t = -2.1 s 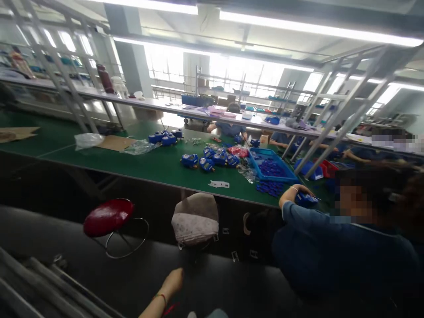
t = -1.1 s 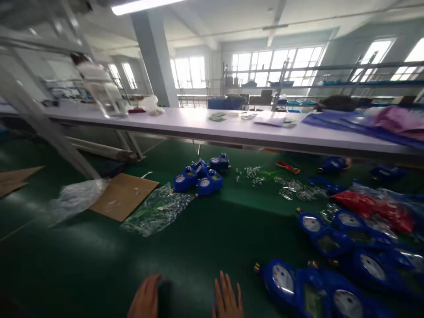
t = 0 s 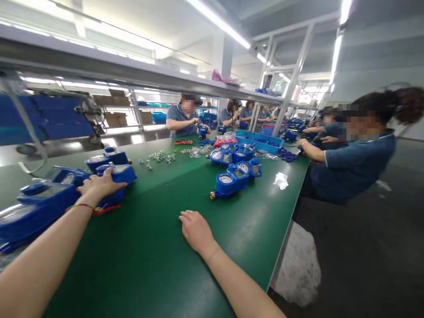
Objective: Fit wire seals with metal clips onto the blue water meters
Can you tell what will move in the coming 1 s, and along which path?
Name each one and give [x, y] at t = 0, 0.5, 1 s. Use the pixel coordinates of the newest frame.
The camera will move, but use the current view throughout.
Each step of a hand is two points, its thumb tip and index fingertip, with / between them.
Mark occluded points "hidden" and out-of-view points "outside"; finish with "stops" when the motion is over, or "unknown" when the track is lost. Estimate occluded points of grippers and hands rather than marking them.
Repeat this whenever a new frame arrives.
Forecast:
blue water meter: [116, 179] [147, 247] [130, 256]
left hand: [132, 177]/[112, 170] [73, 316]/[106, 241] [41, 209]/outside
right hand: [183, 222]/[178, 218] [117, 298]/[150, 228] [119, 286]/[148, 225]

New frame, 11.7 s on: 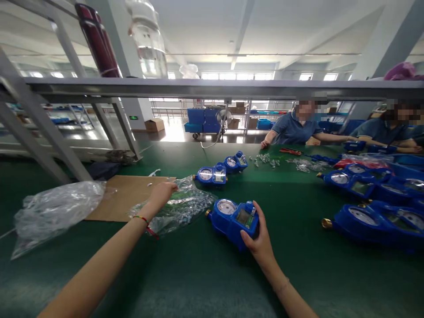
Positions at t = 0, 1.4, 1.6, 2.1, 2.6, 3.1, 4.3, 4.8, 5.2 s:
blue water meter: [234, 221] [226, 224] [226, 224] [226, 224] [226, 224] [218, 231] [218, 236] stops
green wire seal with clip: hidden [170, 207] [173, 267] [205, 292] [204, 230] [199, 249] [218, 248] [226, 266] [207, 278]
left hand: [178, 191]/[176, 190] [172, 201]/[173, 204] [173, 241]/[175, 240] [200, 294]/[205, 295] [204, 231]/[204, 230] [193, 252]/[197, 245] [214, 251]/[216, 245] [221, 276]/[222, 271] [211, 286]/[214, 276]
right hand: [240, 229]/[254, 203] [192, 262]/[192, 238] [177, 275]/[171, 278] [220, 300]/outside [247, 260]/[256, 245] [231, 251]/[237, 209] [255, 279]/[252, 261] [240, 268]/[247, 264] [242, 310]/[238, 308]

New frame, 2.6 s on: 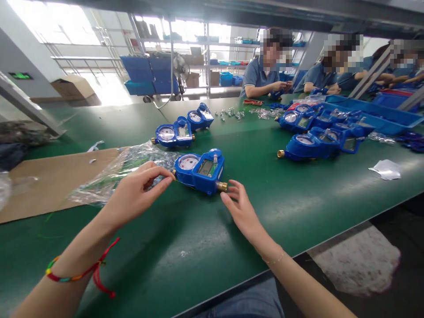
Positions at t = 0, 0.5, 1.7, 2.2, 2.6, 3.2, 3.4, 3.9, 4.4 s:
blue water meter: [199, 171] [191, 179] stops
green wire seal with clip: [174, 178] [170, 195] [191, 189] [205, 203] [187, 217] [204, 229] [205, 230] [205, 230] [206, 226]
left hand: [173, 179]/[174, 180] [163, 200]/[168, 193] [187, 192]/[189, 188] [200, 211]/[201, 208] [192, 221]/[195, 214] [205, 232]/[205, 226] [205, 232]/[205, 227] [206, 233]/[205, 227] [208, 230]/[207, 225]
right hand: [222, 192]/[229, 180] [206, 189]/[207, 153] [231, 203]/[227, 192] [218, 201]/[223, 196] [222, 225]/[219, 226] [221, 216]/[222, 218] [219, 217]/[221, 218] [219, 217]/[220, 219] [213, 224]/[217, 226]

